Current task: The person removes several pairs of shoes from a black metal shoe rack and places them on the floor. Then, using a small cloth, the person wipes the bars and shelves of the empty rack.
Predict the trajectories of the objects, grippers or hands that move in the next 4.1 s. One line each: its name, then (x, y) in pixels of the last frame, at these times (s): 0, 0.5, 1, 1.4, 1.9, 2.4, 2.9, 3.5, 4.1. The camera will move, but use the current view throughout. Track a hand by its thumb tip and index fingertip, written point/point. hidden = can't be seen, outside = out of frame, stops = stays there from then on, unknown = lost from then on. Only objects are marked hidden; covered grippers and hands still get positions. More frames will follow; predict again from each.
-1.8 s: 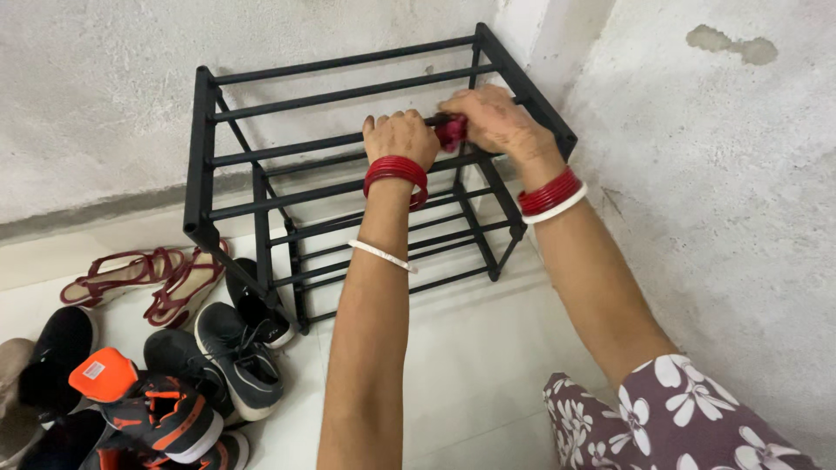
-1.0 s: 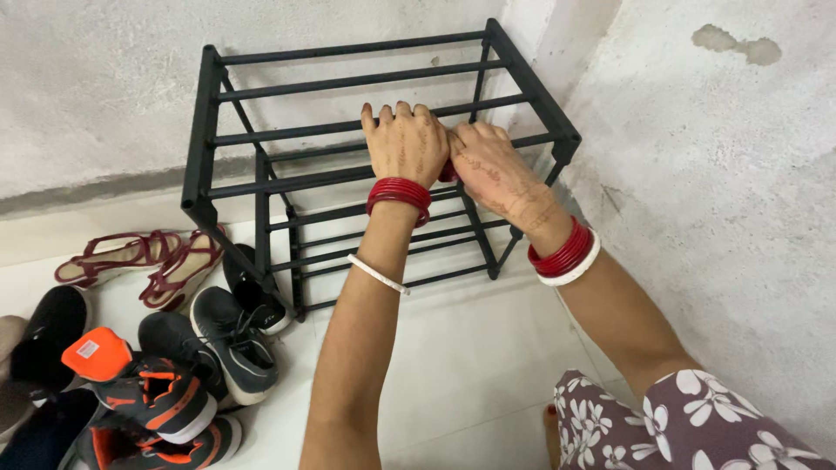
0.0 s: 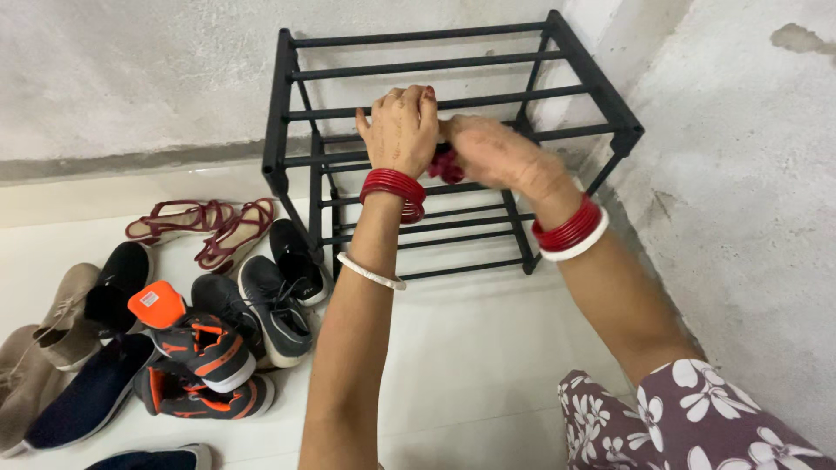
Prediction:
small magenta patterned cloth: (447, 164) (343, 175) (356, 134) (495, 102) (433, 119) (522, 102) (454, 113) (426, 120) (432, 117)
left hand: (426, 90)/(425, 96) (269, 64)/(299, 56) (325, 87)/(328, 69) (407, 121)/(405, 113) stops
right hand: (457, 157)/(447, 138) (370, 163)/(336, 128) (353, 138)/(336, 115) (514, 100)/(492, 83) (463, 117)/(431, 93) (528, 110)/(529, 108) (466, 113)/(451, 105) (448, 123)/(418, 98) (448, 119)/(429, 94)

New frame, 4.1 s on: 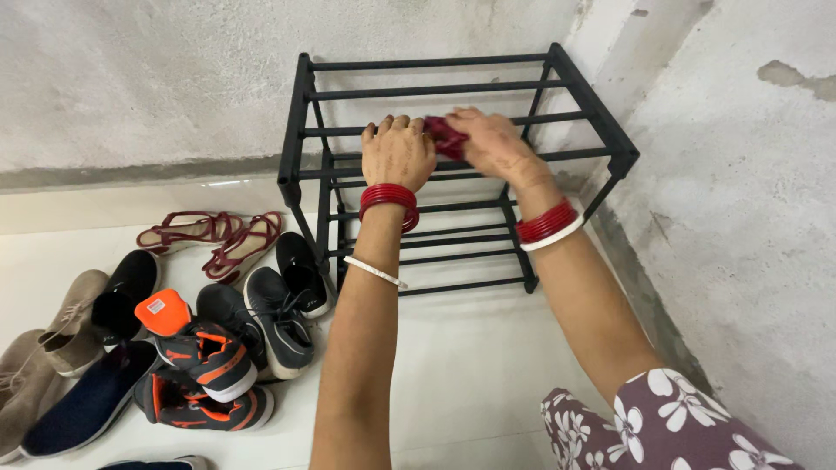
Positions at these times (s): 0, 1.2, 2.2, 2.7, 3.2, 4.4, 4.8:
small magenta patterned cloth: (445, 137) (507, 124) (480, 124) (504, 117) (442, 132) (495, 113) (409, 138)
left hand: (423, 135)/(416, 128) (419, 132)/(414, 128) (423, 129)/(416, 128) (424, 129)/(416, 126) (426, 128)/(418, 128) (415, 134)/(408, 129) (386, 143)/(376, 135)
right hand: (460, 139)/(443, 116) (516, 119)/(502, 108) (486, 127)/(484, 113) (516, 124)/(507, 112) (464, 138)/(442, 123) (509, 127)/(501, 109) (422, 142)/(401, 137)

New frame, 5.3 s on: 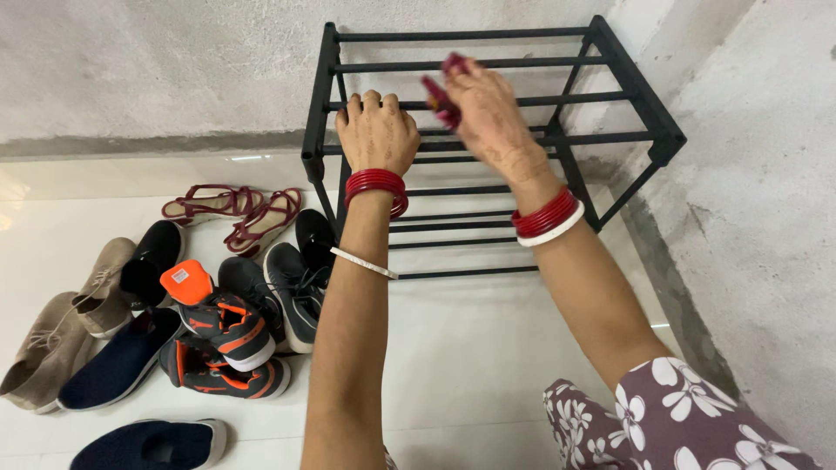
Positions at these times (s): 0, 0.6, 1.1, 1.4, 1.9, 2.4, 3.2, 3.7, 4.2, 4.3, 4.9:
small magenta patterned cloth: (444, 97) (521, 103) (448, 111) (508, 97) (437, 103) (484, 80) (484, 116) (587, 90) (581, 102) (590, 104) (470, 105)
left hand: (402, 111)/(392, 108) (399, 109)/(390, 108) (428, 110)/(419, 106) (424, 108)/(416, 108) (428, 120)/(416, 102) (414, 88)/(413, 84) (471, 110)/(460, 105) (506, 114)/(490, 115) (513, 115)/(487, 123) (512, 116)/(486, 124) (439, 122)/(424, 112)
right hand: (441, 116)/(440, 75) (529, 109)/(533, 108) (477, 116)/(447, 98) (515, 101)/(509, 87) (461, 117)/(433, 93) (491, 92)/(485, 83) (503, 104)/(488, 93) (599, 105)/(598, 88) (603, 108)/(591, 96) (609, 110)/(601, 98) (498, 101)/(479, 73)

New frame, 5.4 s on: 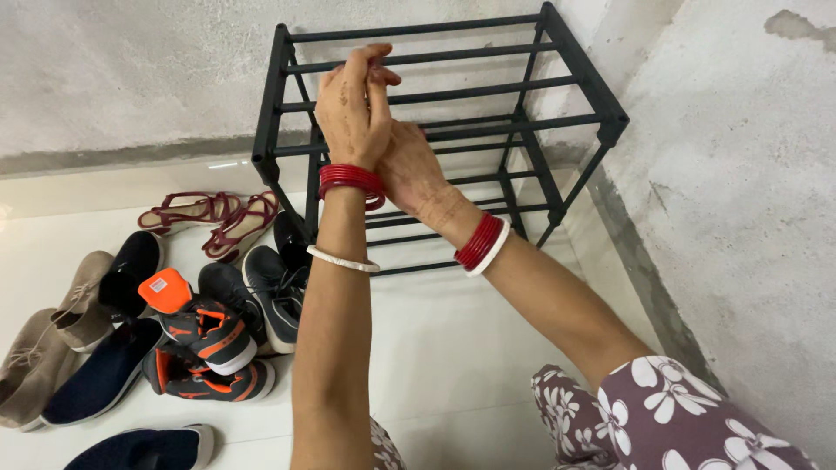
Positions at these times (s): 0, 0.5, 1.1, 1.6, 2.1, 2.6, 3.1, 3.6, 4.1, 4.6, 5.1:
small magenta patterned cloth: hidden hidden (545, 106) (498, 149) (552, 150) (492, 155) (505, 152) (498, 158) (490, 160) (446, 106) (488, 126)
left hand: (368, 65)/(384, 48) (454, 64)/(467, 50) (528, 103)/(517, 79) (506, 91)/(489, 88) (480, 94)/(462, 104) (471, 106)/(458, 104) (472, 102)/(458, 101) (471, 106)/(451, 93) (470, 114)/(453, 96) (383, 127)/(366, 101) (371, 131)/(363, 105)
right hand: (370, 164)/(369, 149) (419, 144)/(416, 125) (556, 113)/(567, 79) (496, 141)/(493, 117) (573, 152)/(574, 88) (510, 152)/(494, 101) (531, 150)/(520, 95) (512, 141)/(505, 120) (505, 141)/(487, 112) (453, 101)/(441, 69) (507, 128)/(498, 101)

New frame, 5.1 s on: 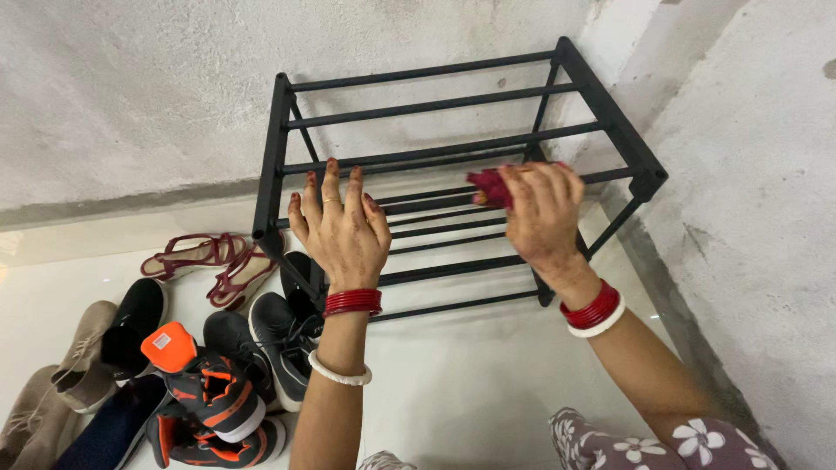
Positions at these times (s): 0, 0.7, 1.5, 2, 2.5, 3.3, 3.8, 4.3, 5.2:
small magenta patterned cloth: (492, 188) (445, 201) (462, 198) (411, 202) (498, 179) (457, 168) (516, 182) (588, 123) (524, 84)
left hand: (365, 196)/(356, 169) (361, 195)/(356, 180) (362, 194)/(357, 179) (360, 195)/(355, 177) (360, 194)/(354, 175) (416, 115)/(383, 108) (498, 154)/(489, 147) (547, 174)/(537, 131) (605, 187)/(583, 176)
right hand: (514, 188)/(503, 162) (472, 202)/(455, 182) (477, 210)/(472, 173) (425, 213)/(426, 180) (515, 181)/(513, 166) (469, 155)/(443, 135) (503, 157)/(490, 124) (603, 124)/(576, 93) (534, 78)/(521, 60)

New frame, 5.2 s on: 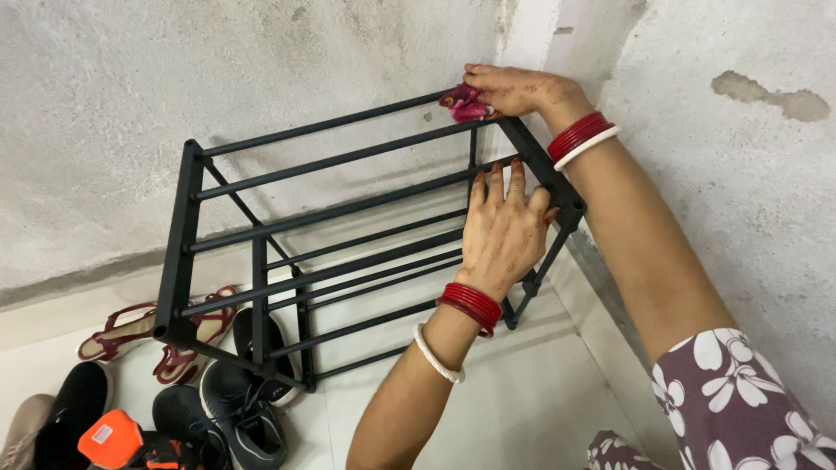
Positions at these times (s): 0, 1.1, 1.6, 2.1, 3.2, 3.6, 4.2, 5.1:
small magenta patterned cloth: (466, 103) (537, 183) (505, 165) (420, 184) (302, 218) (302, 219) (302, 221) (213, 170)
left hand: (556, 209)/(533, 199) (537, 206)/(522, 164) (494, 202)/(467, 175) (403, 212)/(381, 185) (246, 235)/(235, 210) (212, 224)/(216, 193) (238, 214)/(235, 193) (279, 188)/(239, 186)
right hand: (475, 96)/(460, 79) (547, 200)/(532, 185) (527, 174)/(520, 151) (438, 183)/(422, 163) (323, 217)/(287, 190) (254, 250)/(234, 225) (314, 212)/(280, 200) (247, 178)/(229, 174)

